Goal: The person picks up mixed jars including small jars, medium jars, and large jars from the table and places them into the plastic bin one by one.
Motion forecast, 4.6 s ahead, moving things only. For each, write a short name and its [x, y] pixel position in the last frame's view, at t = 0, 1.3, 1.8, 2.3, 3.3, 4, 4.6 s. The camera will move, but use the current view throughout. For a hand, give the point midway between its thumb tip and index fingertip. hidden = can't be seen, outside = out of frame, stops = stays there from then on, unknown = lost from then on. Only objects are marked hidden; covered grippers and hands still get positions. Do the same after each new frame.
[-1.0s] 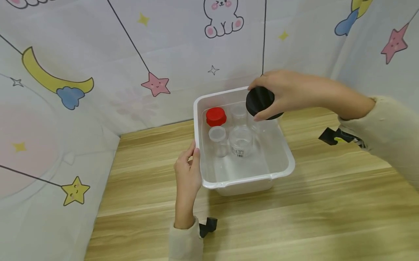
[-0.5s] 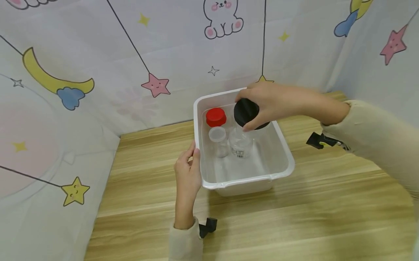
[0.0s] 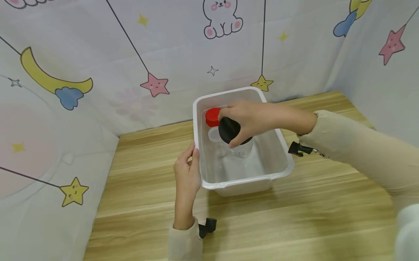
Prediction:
large clear jar with black lid: [234, 136] [225, 152] [224, 152] [223, 154] [221, 157] stops
right hand: [222, 135] [211, 150] [210, 151] [209, 152] [209, 160] stops

